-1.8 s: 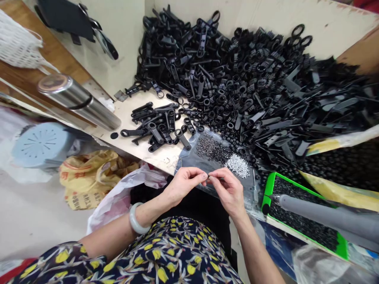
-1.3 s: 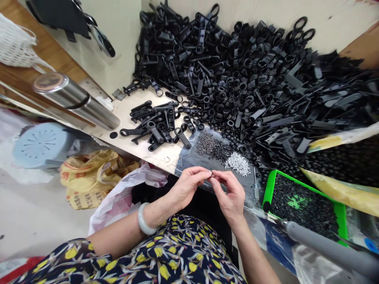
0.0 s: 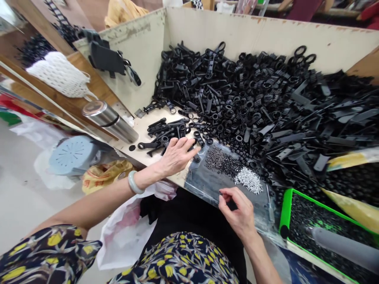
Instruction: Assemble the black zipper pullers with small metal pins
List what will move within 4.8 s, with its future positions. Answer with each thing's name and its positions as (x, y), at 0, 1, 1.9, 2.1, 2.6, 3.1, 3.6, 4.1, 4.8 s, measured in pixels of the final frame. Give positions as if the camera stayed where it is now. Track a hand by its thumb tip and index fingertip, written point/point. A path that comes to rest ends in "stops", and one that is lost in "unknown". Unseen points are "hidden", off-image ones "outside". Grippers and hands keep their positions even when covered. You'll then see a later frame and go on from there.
black plastic puller body with ring end: (194, 155) (204, 194) (205, 198) (209, 194) (209, 195) (210, 196) (211, 196) (208, 196) (204, 199)
left hand: (188, 153)/(200, 149) (208, 191)/(202, 189) (209, 197)/(209, 191) (211, 191)/(210, 191) (208, 190)/(211, 193) (208, 191)/(209, 199) (208, 192)/(210, 197) (211, 199)/(211, 191) (208, 195)/(209, 196)
right hand: (223, 197)/(221, 193) (223, 197)/(220, 194) (215, 199)/(212, 196) (217, 199)/(215, 195) (218, 200)/(215, 196) (218, 199)/(216, 196) (218, 199)/(216, 195) (214, 199)/(212, 196) (213, 200)/(209, 196)

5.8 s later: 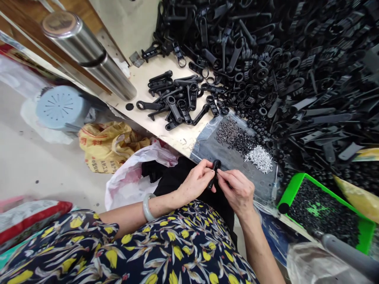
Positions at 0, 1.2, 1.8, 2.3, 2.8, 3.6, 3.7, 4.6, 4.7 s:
black plastic puller body with ring end: (213, 174) (214, 174) (214, 173) (214, 171) (214, 169) (213, 171) (214, 169) (218, 161) (221, 161)
left hand: (216, 171)/(216, 171) (215, 171)/(216, 172) (215, 171)/(216, 171) (216, 170)/(216, 170) (217, 171)/(215, 168) (222, 170)/(216, 165) (224, 168)/(217, 164) (229, 163)/(222, 153) (231, 163)/(224, 153)
right hand: (221, 176)/(215, 173) (220, 176)/(217, 173) (219, 175)/(217, 174) (219, 172)/(218, 176) (216, 171)/(213, 174) (273, 132)/(273, 136) (273, 130)/(275, 135) (313, 132)/(307, 133) (306, 133)/(300, 134)

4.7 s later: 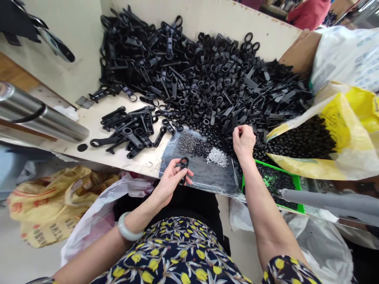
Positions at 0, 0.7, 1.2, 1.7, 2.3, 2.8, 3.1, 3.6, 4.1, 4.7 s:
black plastic puller body with ring end: (183, 170) (187, 159) (189, 167) (190, 169) (188, 170) (186, 168) (184, 167) (180, 176) (185, 179) (185, 169)
flat black plastic cover strip: (240, 132) (216, 145) (193, 169) (195, 176) (191, 176) (188, 175) (186, 175) (183, 183) (185, 185) (186, 176)
left hand: (190, 169)/(185, 163) (194, 161)/(190, 152) (194, 171)/(194, 162) (197, 172)/(196, 165) (197, 172)/(195, 168) (191, 165)/(192, 165) (188, 164)/(190, 165) (186, 178)/(190, 173) (187, 189)/(193, 180) (189, 169)/(193, 167)
right hand: (236, 130)/(235, 131) (219, 145)/(217, 146) (200, 179)/(197, 178) (198, 186)/(197, 180) (195, 187)/(192, 182) (190, 182)/(186, 178) (188, 181)/(189, 177) (182, 189)/(178, 185) (182, 196)/(178, 187) (186, 185)/(186, 171)

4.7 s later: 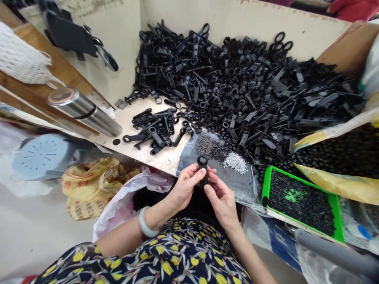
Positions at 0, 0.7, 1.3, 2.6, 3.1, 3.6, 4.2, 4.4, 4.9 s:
black plastic puller body with ring end: (203, 171) (205, 172) (211, 171) (210, 171) (210, 171) (210, 171) (210, 171) (210, 171) (214, 175)
flat black plastic cover strip: (203, 177) (207, 177) (213, 173) (214, 173) (214, 173) (214, 173) (214, 173) (214, 173) hidden
left hand: (208, 171)/(212, 170) (210, 174)/(215, 174) (221, 144)/(224, 143) (242, 148)/(241, 148) unknown
right hand: (204, 187)/(204, 173) (208, 181)/(198, 176) (220, 168)/(222, 165) (252, 135)/(249, 130) (251, 137)/(248, 135) (256, 131)/(254, 130) (238, 140)/(236, 141) (234, 143)/(234, 143) (234, 153)/(231, 148)

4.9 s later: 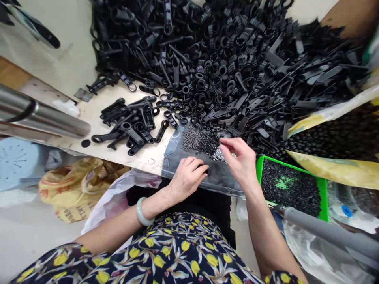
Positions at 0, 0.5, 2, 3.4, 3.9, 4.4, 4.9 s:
gray electric screwdriver: (335, 236) (335, 236) (335, 236) (335, 236) (335, 236) (320, 214) (265, 182)
right hand: (222, 146)/(219, 141) (209, 174)/(207, 170) (219, 165)/(212, 159) (213, 171)/(214, 176) (265, 224)/(265, 236) (273, 195)/(281, 183) (232, 168)/(240, 165)

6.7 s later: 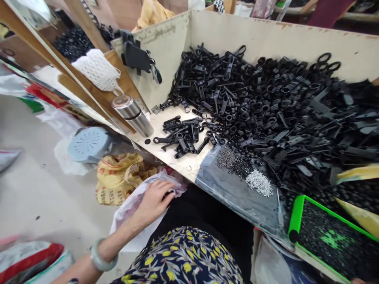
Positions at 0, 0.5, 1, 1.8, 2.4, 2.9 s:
black plastic puller body with ring end: (203, 145) (205, 138) (207, 131) (212, 180) (212, 180) (215, 184)
left hand: (176, 189)/(178, 185) (219, 138)/(214, 133) (209, 134)/(212, 119) (215, 182)/(219, 167) (214, 184)/(219, 169) (216, 190)/(220, 172)

